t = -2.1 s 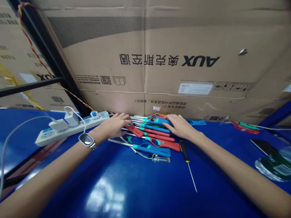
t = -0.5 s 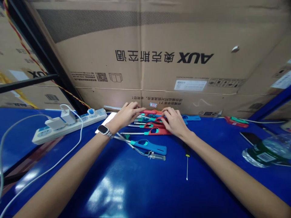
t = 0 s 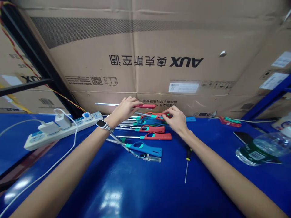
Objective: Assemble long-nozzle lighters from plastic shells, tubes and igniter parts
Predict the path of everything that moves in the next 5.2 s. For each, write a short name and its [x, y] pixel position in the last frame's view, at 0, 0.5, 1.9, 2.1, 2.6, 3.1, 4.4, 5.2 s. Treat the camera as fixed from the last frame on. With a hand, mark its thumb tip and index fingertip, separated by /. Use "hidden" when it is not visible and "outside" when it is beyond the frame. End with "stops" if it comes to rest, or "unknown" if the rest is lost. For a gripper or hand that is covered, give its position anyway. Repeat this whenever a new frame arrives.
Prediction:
red long-nozzle lighter: [139, 106] [135, 110] [134, 112] [142, 114] [152, 113] [143, 114] [146, 113] [146, 113]
red long-nozzle lighter: [159, 116] [151, 117] [156, 124] [151, 131] [137, 164] [137, 164] [137, 164] [147, 132]
left hand: [140, 108]/[144, 105] [133, 112]/[137, 108] [133, 115]/[134, 113] [141, 116]/[144, 114] [132, 118]/[133, 120] [135, 119]/[134, 120] [130, 140]/[132, 140] [128, 139]/[131, 137]
right hand: [163, 114]/[163, 114] [151, 120]/[150, 112] [156, 126]/[153, 118] [150, 116]/[149, 107] [158, 115]/[156, 111] [150, 118]/[149, 117] [151, 121]/[151, 120] [150, 137]/[150, 131]

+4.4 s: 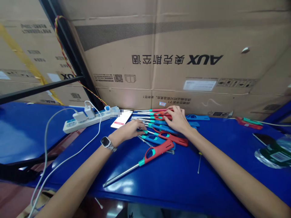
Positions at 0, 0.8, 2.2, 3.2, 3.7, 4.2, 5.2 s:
red long-nozzle lighter: [151, 155] [160, 126] [166, 113] stops
red long-nozzle lighter: [168, 136] [168, 136] [168, 136] [167, 134] [174, 136] stops
blue long-nozzle lighter: [155, 139] [156, 140] [161, 123] [160, 126] [169, 127] [164, 125] [164, 125]
blue plastic shell half: [198, 117] [198, 117] [198, 117] [198, 117] [192, 117] [194, 116] [162, 133]
blue plastic shell half: hidden hidden hidden hidden hidden [196, 117] [163, 135]
left hand: [145, 133]/[146, 132] [144, 130]/[146, 130] [148, 123]/[149, 123] [148, 127]/[151, 125] [176, 121]/[177, 121] [187, 119]/[189, 115] [161, 136]/[160, 130]
right hand: [165, 116]/[164, 115] [164, 130]/[163, 125] [166, 128]/[166, 123] [167, 131]/[164, 123] [200, 123]/[191, 118] [200, 120]/[194, 115] [165, 136]/[159, 132]

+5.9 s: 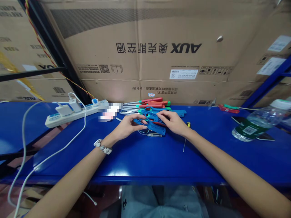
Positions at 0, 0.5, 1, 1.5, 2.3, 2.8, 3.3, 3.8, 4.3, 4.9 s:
blue plastic shell half: [152, 116] [156, 112] [157, 124] [148, 143] [148, 143] [148, 145] [148, 146] [150, 145] [150, 144] [148, 142]
clear gas tank with igniter wires and tube: [152, 135] [152, 135] [152, 135] [150, 134] [153, 136] [152, 141] [151, 142] [152, 141] stops
left hand: [147, 127]/[147, 120] [148, 125]/[148, 118] [136, 115]/[138, 111] [130, 130]/[138, 129] [133, 134]/[135, 135] [134, 140]/[135, 138] [148, 151]/[147, 143] [148, 153]/[149, 142] [145, 147]/[148, 141] [147, 144]/[146, 133]
right hand: [158, 115]/[155, 117] [162, 110]/[160, 111] [157, 121]/[157, 122] [154, 133]/[153, 133] [157, 138]/[156, 138] [155, 143]/[151, 141] [155, 145]/[150, 141] [156, 144]/[150, 140] stops

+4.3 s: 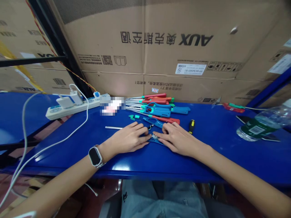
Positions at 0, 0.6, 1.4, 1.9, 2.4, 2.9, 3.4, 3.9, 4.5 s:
blue plastic shell half: [154, 140] [151, 138] [152, 137] [151, 134] stops
clear gas tank with igniter wires and tube: [154, 137] [153, 135] [154, 135] [154, 132] [152, 131] stops
left hand: [148, 142]/[151, 137] [150, 140]/[149, 129] [140, 135]/[142, 129] [145, 138]/[144, 130] [145, 139]/[143, 129] [145, 136]/[140, 130] [142, 136]/[141, 131] [146, 132]/[147, 131] [148, 130]/[145, 132]
right hand: [159, 139]/[153, 134] [160, 141]/[154, 134] [153, 126]/[151, 127] [153, 127]/[149, 125] [150, 124]/[149, 125] [155, 133]/[149, 133] [154, 133]/[151, 133] stops

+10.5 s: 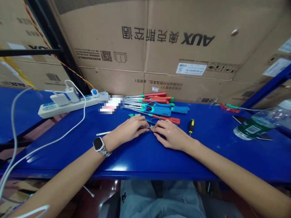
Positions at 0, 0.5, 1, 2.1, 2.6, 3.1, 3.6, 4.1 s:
right hand: [155, 134]/[151, 134] [155, 134]/[151, 133] [155, 133]/[151, 133] [157, 129]/[152, 128] [152, 128]/[154, 127] [153, 129]/[155, 129] [153, 130]/[153, 127] [151, 135]/[149, 128]

